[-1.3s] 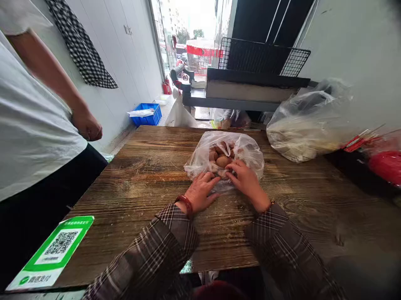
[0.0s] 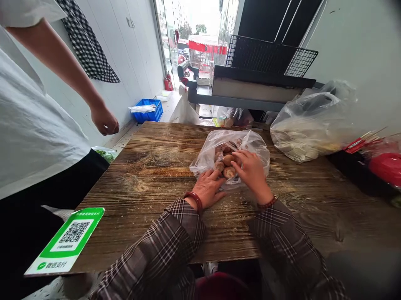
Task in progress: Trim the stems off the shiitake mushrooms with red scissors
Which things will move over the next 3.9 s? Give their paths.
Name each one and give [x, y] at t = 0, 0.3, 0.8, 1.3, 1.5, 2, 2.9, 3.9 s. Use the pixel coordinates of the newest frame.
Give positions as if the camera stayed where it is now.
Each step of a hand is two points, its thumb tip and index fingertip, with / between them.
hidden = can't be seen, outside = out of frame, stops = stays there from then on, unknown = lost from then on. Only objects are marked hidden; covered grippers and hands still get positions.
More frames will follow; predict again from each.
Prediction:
handful of shiitake mushrooms: [219, 167] [219, 167] [216, 166] [214, 165] [202, 163] [208, 178] [200, 190] hidden
left hand: [225, 194]/[226, 181] [221, 181]/[216, 175] [218, 173]/[217, 163] [217, 165]/[220, 161] [204, 159]/[204, 158] [215, 168]/[218, 164] [201, 178]/[207, 176] unknown
right hand: [232, 162]/[231, 154] [225, 165]/[227, 154] [232, 165]/[230, 153] [220, 175]/[217, 160] [233, 167]/[227, 160] [228, 176]/[225, 171] [227, 172]/[229, 155] [239, 197]/[235, 184]

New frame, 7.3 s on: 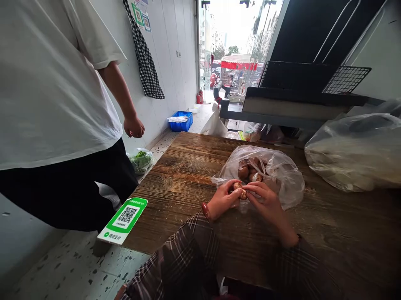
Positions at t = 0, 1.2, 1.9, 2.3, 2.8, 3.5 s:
handful of shiitake mushrooms: [239, 190] [239, 191] [243, 190] [243, 188] [238, 195] [226, 191]
left hand: [243, 190]/[243, 185] [245, 191]/[244, 185] [246, 200]/[246, 178] [248, 194]/[245, 180] [246, 193]/[246, 186] [232, 186]/[232, 185]
right hand: [245, 193]/[241, 189] [246, 192]/[240, 193] [248, 192]/[243, 188] [248, 189]/[245, 187] [242, 192]/[240, 190] [237, 210]/[234, 204]

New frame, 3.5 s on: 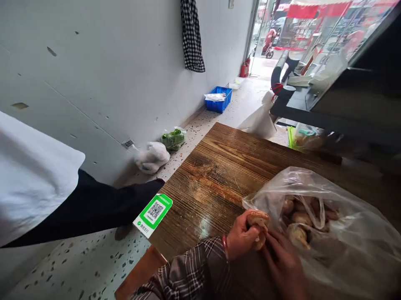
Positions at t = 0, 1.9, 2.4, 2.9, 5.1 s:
handful of shiitake mushrooms: [258, 227] [151, 187] [106, 123] [102, 122] hidden
left hand: [268, 228]/[267, 221] [154, 188]/[160, 184] [107, 118]/[115, 128] [103, 117]/[111, 127] unknown
right hand: [263, 246]/[261, 235] [167, 202]/[164, 201] [163, 156]/[171, 151] [178, 178]/[184, 165] [210, 52]/[212, 51]

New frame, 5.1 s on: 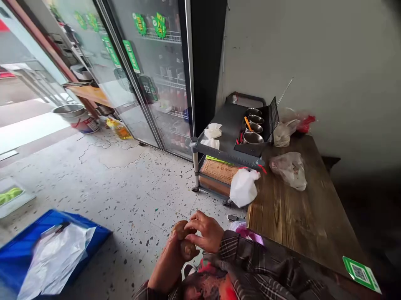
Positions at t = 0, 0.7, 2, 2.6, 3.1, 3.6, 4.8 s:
red-handled scissors: [240, 137] [239, 130] [365, 276] outside outside outside outside
handful of shiitake mushrooms: hidden [188, 163] [317, 260] outside outside outside outside
right hand: [187, 237]/[186, 231] [230, 141]/[233, 138] [346, 282]/[338, 262] outside outside/[400, 241] outside/[377, 223] outside

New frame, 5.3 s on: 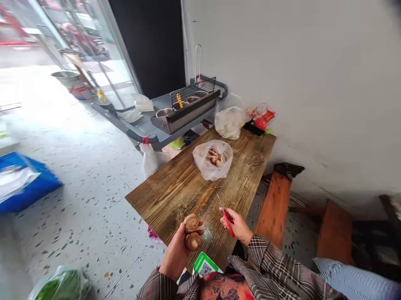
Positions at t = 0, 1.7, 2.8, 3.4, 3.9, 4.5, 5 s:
red-handled scissors: [226, 217] [233, 151] [267, 171] stops
handful of shiitake mushrooms: [192, 232] [237, 179] [229, 188] [230, 187] [233, 188] [247, 189] [245, 188]
small clear bag of mushrooms: [214, 157] [214, 157] [231, 168] [238, 161] [244, 144] [223, 189] [227, 206]
large translucent plastic bag: [212, 159] [227, 160] [233, 169] [236, 168] [238, 158] [241, 167] [244, 165]
left hand: [188, 221]/[195, 218] [233, 172]/[226, 174] [229, 183]/[215, 182] [230, 180]/[221, 177] [230, 180]/[232, 183] [247, 181]/[248, 185] [246, 180]/[247, 184]
right hand: [219, 219]/[217, 211] [233, 155]/[230, 150] [234, 176]/[233, 174] [251, 122]/[252, 131] [264, 107]/[266, 117] [222, 150]/[224, 161] [242, 185]/[232, 184]

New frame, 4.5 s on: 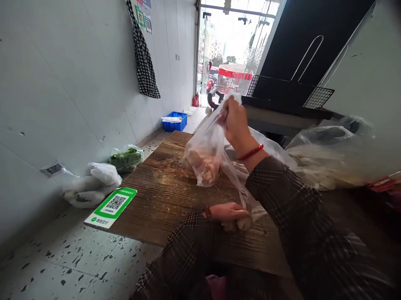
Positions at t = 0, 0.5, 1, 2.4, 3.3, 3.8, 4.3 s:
red-handled scissors: [299, 223] [299, 223] [299, 223] [299, 223] [332, 253] [237, 235] [219, 168]
handful of shiitake mushrooms: [238, 223] [238, 219] [233, 205] [200, 218] [209, 240] [221, 249] [199, 191]
small clear bag of mushrooms: [205, 158] [190, 179] stops
large translucent plastic bag: [256, 173] [262, 173] [278, 181] [262, 176] stops
left hand: [249, 214]/[247, 224] [249, 210]/[246, 222] [244, 195]/[248, 201] [201, 199]/[208, 195] [216, 220]/[224, 216] [240, 242]/[235, 235] [204, 178]/[202, 165]
right hand: [232, 91]/[225, 108] [227, 183]/[218, 163] [282, 192]/[281, 180] [299, 227]/[287, 219] [297, 227]/[291, 219] [231, 233]/[223, 211] [207, 173]/[213, 162]

